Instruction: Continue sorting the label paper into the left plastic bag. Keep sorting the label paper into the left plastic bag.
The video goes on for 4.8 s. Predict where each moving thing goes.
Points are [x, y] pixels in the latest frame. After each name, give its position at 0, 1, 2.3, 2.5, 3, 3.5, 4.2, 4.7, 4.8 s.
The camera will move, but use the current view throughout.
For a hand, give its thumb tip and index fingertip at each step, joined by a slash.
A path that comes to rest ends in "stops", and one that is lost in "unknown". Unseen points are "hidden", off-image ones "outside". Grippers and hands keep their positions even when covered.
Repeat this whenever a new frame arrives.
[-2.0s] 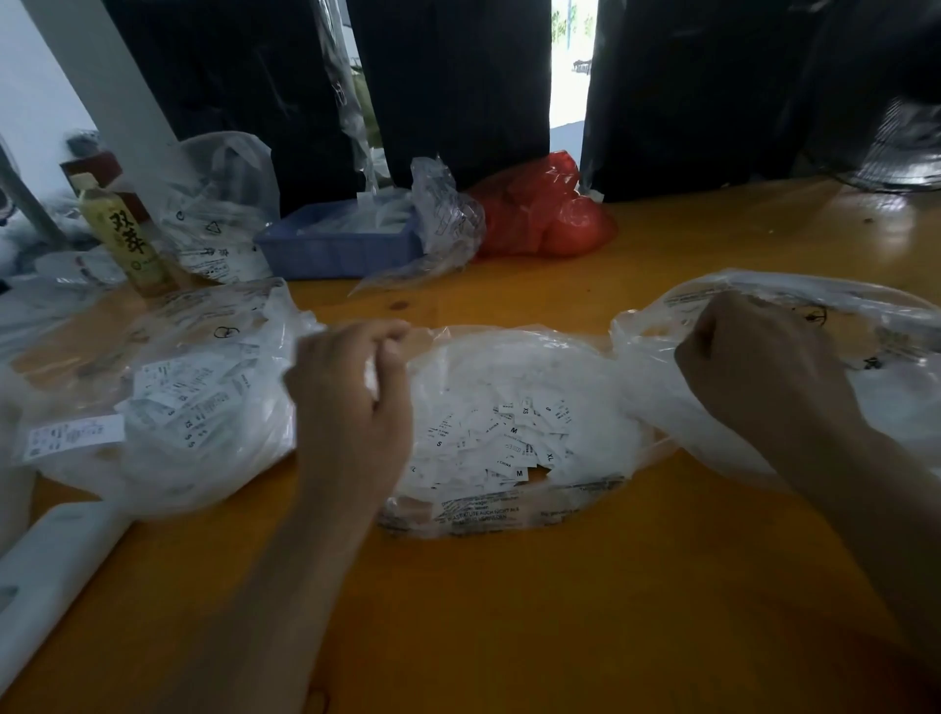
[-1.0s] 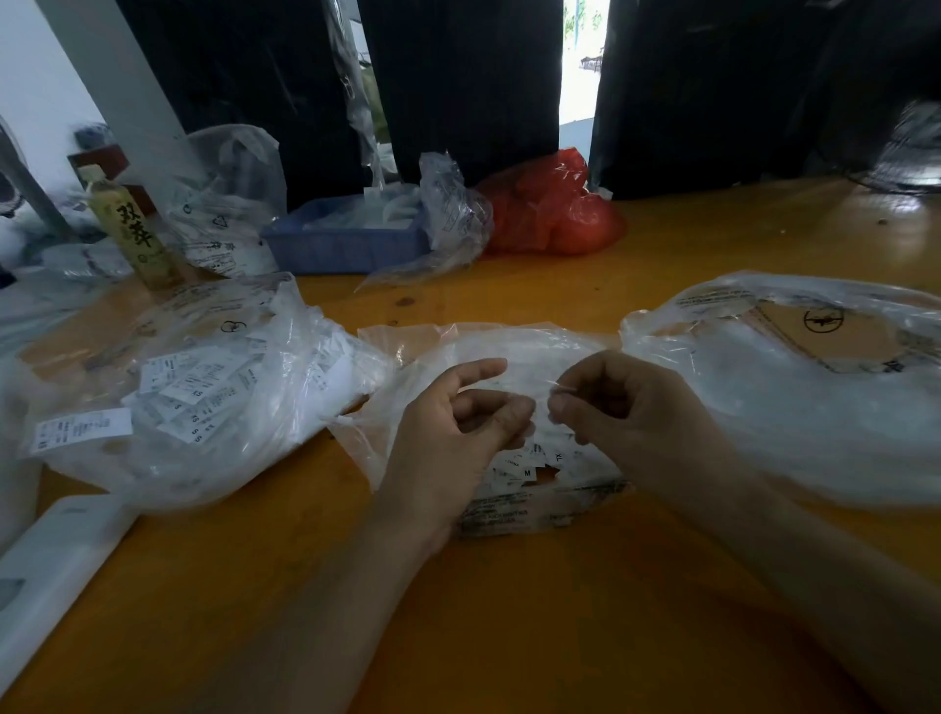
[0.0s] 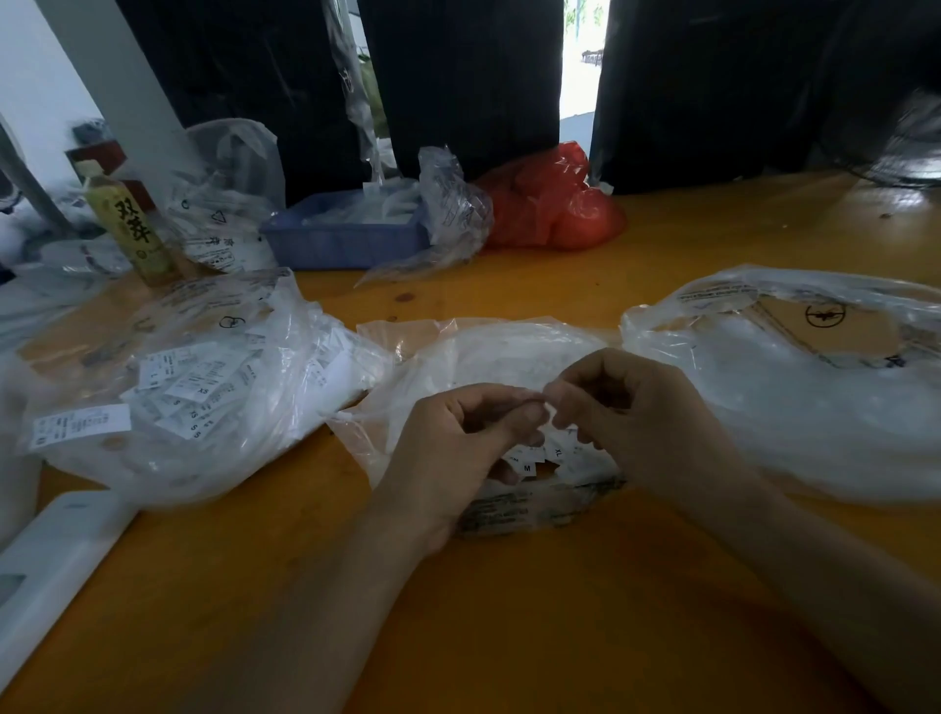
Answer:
small clear plastic sleeve: [535, 408] [481, 402] [493, 407] [500, 407] [506, 408] [524, 421] [518, 399] hidden hidden
white printed paper label: hidden hidden [600, 355] [606, 367] [576, 377] [540, 412] [527, 393] hidden hidden
left hand: [541, 403]/[540, 389] [491, 391]/[495, 375] [504, 390]/[503, 377] [509, 399]/[509, 377] [525, 399]/[525, 380] [531, 402]/[532, 380] [509, 398]/[509, 359] [202, 386]/[215, 373] [203, 380]/[224, 365]
right hand: [554, 385]/[554, 390] [548, 414]/[546, 419] [580, 368]/[595, 350] [582, 365]/[586, 355] [576, 373]/[563, 359] [551, 399]/[540, 351] [562, 380]/[572, 362] [726, 372]/[722, 380] [733, 375]/[720, 389]

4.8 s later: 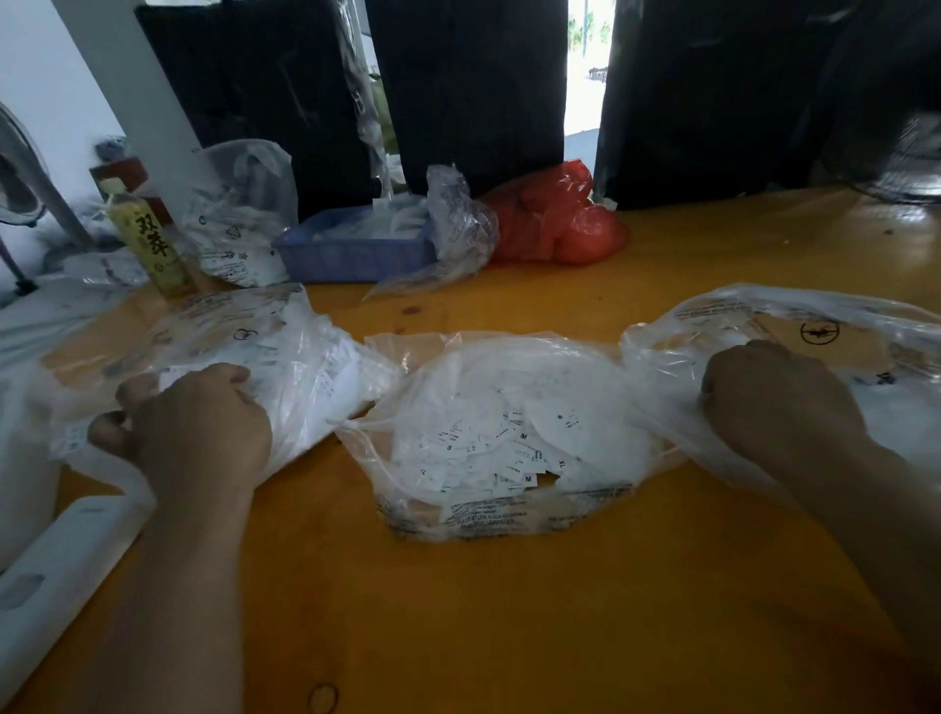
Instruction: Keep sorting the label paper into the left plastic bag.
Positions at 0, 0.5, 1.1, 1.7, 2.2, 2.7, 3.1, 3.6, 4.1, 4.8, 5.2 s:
small clear plastic sleeve: hidden hidden [530, 411] [481, 399] [492, 410] [504, 421] [511, 422] [522, 426] stops
white printed paper label: hidden hidden hidden hidden hidden [586, 377] [584, 369] [545, 398] [537, 406] [565, 377] [550, 390]
left hand: [218, 389]/[238, 374] [447, 356]/[463, 332] [520, 403]/[525, 394] [486, 378]/[483, 377] [505, 408]/[494, 389] [508, 396]/[510, 390] [519, 409]/[523, 393] [544, 434]/[532, 418] [539, 441]/[531, 403] [530, 411]/[509, 402] [534, 423]/[523, 411]
right hand: [732, 389]/[720, 403] [658, 319]/[653, 300] [553, 396]/[555, 362] [567, 398]/[560, 396] [564, 410]/[561, 424] [600, 363]/[605, 357] [595, 360]/[598, 352] [569, 388]/[558, 375] [560, 401]/[548, 387] [583, 371]/[578, 360] [570, 381]/[565, 370]

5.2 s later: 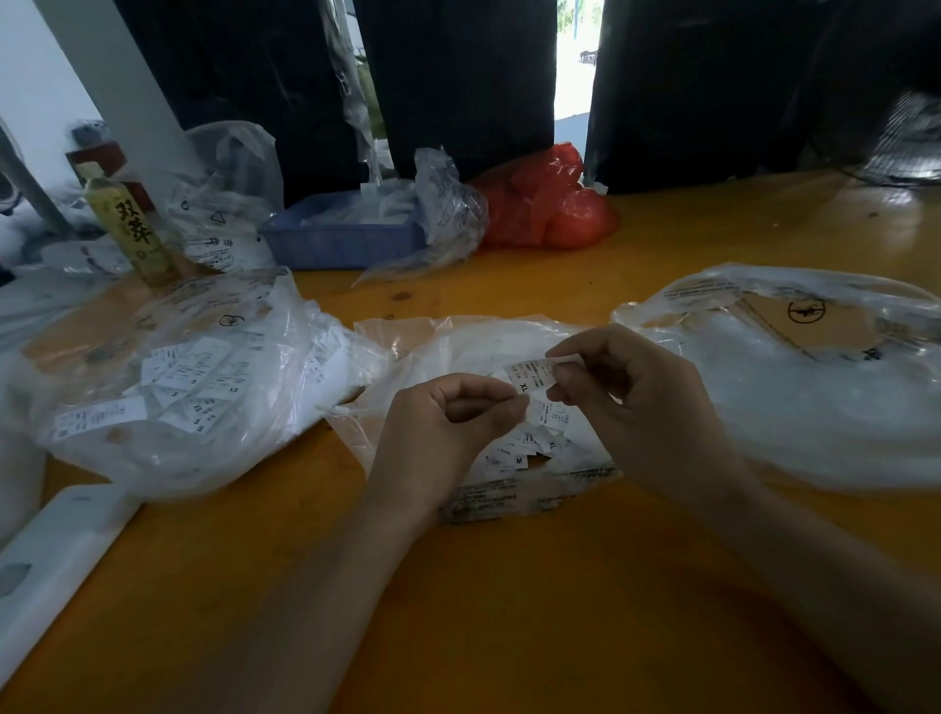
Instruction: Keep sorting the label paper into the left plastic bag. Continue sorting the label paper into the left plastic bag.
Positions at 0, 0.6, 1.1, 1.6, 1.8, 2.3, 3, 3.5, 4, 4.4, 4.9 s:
small clear plastic sleeve: [512, 403] [515, 404] [529, 410] [520, 402] [436, 337] hidden hidden hidden hidden hidden hidden
white printed paper label: [538, 372] [541, 382] [537, 405] [523, 400] [437, 334] hidden hidden hidden hidden hidden hidden
white printed paper label: hidden hidden hidden hidden hidden hidden [525, 374] [501, 419] [508, 428] stops
left hand: [524, 406]/[512, 394] [523, 402]/[513, 384] [518, 398]/[515, 377] [516, 398]/[510, 364] [409, 337]/[417, 305] [207, 390]/[220, 362] [489, 353]/[509, 361] [488, 400]/[515, 375] [486, 401]/[525, 385] [493, 385]/[532, 385] [495, 352]/[539, 374]
right hand: [559, 363]/[553, 352] [562, 374]/[550, 359] [555, 378]/[551, 362] [547, 383]/[551, 358] [573, 357]/[577, 339] [533, 429]/[535, 390] [541, 384]/[537, 359] [751, 375]/[736, 386] [677, 310]/[676, 296] [637, 341]/[667, 348] [613, 309]/[619, 324]

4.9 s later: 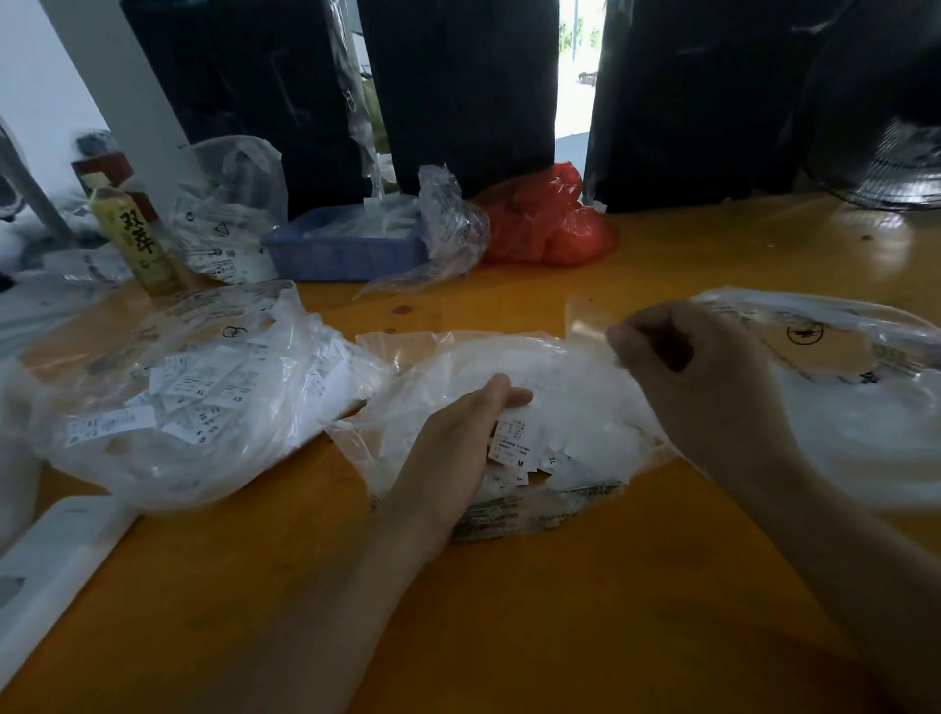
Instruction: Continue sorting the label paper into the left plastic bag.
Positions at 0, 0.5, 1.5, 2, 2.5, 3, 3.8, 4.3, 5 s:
white printed paper label: [512, 443] [519, 452] [562, 394] [576, 418] [574, 401] [572, 385] [567, 385] [558, 412] [554, 400]
small clear plastic sleeve: [588, 327] [537, 380] [489, 392] [517, 411] [499, 398] [490, 402] [524, 436] [528, 440] [511, 426]
left hand: [498, 369]/[541, 390] [510, 379]/[530, 392] [479, 374]/[499, 382] [526, 389]/[518, 404] [507, 378]/[511, 368] [487, 382]/[498, 378] [538, 423]/[540, 405] [530, 421]/[536, 409] [517, 404]/[508, 392]
right hand: [615, 328]/[620, 343] [560, 377]/[566, 374] [547, 400]/[568, 362] [534, 407]/[544, 421] [540, 400]/[532, 408] [562, 382]/[557, 347] [576, 377]/[559, 366] [565, 394]/[535, 360] [567, 394]/[564, 357]

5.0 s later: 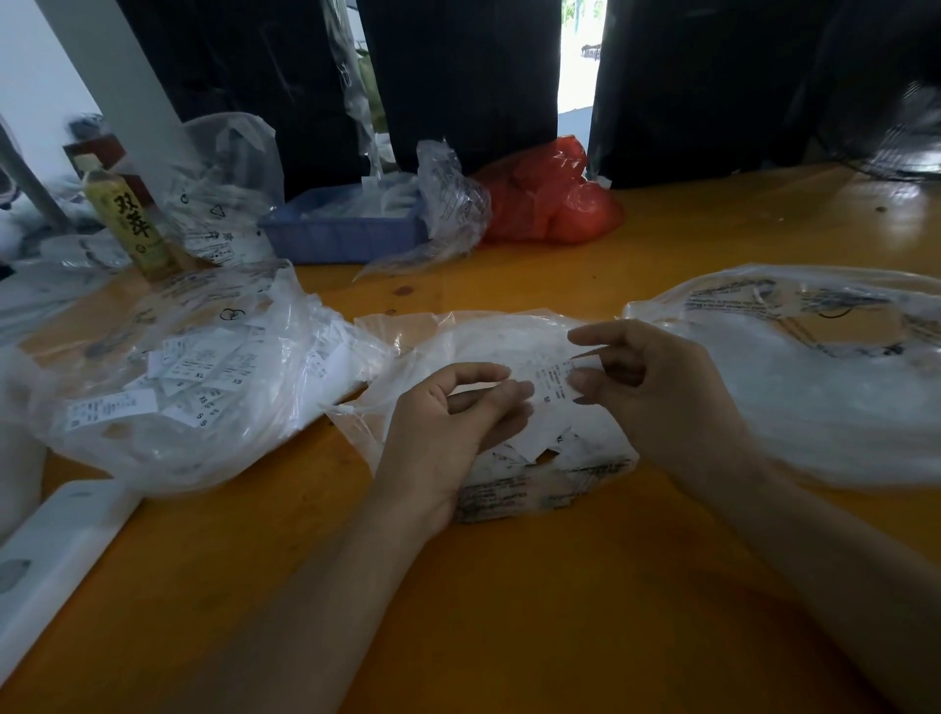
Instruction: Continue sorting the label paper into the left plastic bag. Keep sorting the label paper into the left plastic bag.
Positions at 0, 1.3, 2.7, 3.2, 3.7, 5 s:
white printed paper label: [559, 378] [553, 369] [534, 404] hidden hidden hidden
right hand: [572, 371]/[568, 334] [572, 360]/[564, 349] [556, 378]/[554, 362] [758, 337]/[755, 362] [741, 319]/[742, 346] [555, 400]/[548, 398]

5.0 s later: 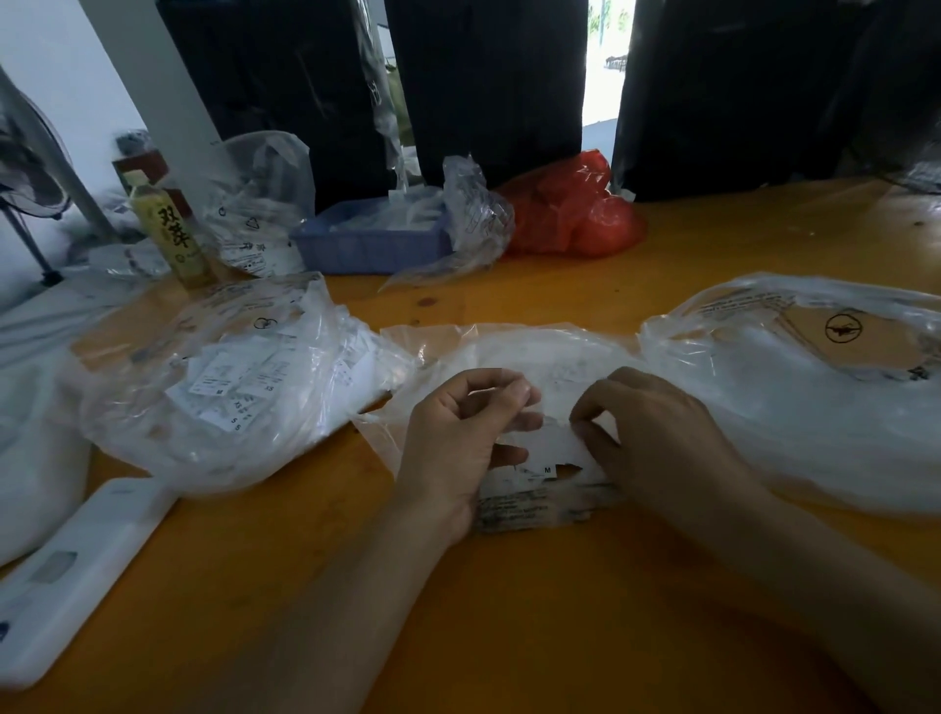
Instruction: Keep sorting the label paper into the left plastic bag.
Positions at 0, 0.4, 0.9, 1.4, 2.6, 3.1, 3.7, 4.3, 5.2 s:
small clear plastic sleeve: [515, 409] [521, 410] [523, 408] [529, 414] [546, 433] [543, 417] [532, 391] hidden hidden
white printed paper label: hidden [589, 361] [601, 380] [621, 372] [580, 416] [554, 401] [537, 388] hidden hidden
left hand: [523, 384]/[521, 376] [532, 396]/[533, 379] [524, 391]/[530, 380] [535, 397]/[539, 382] [550, 405]/[556, 390] [544, 394]/[543, 379] [522, 391]/[524, 352] [274, 348]/[280, 354] [529, 358]/[538, 403]
right hand: [577, 414]/[570, 412] [596, 377]/[603, 358] [598, 362]/[603, 350] [596, 370]/[612, 330] [578, 400]/[559, 386] [576, 391]/[578, 364] [579, 391]/[588, 372] [597, 374]/[595, 379] [780, 392]/[764, 405]

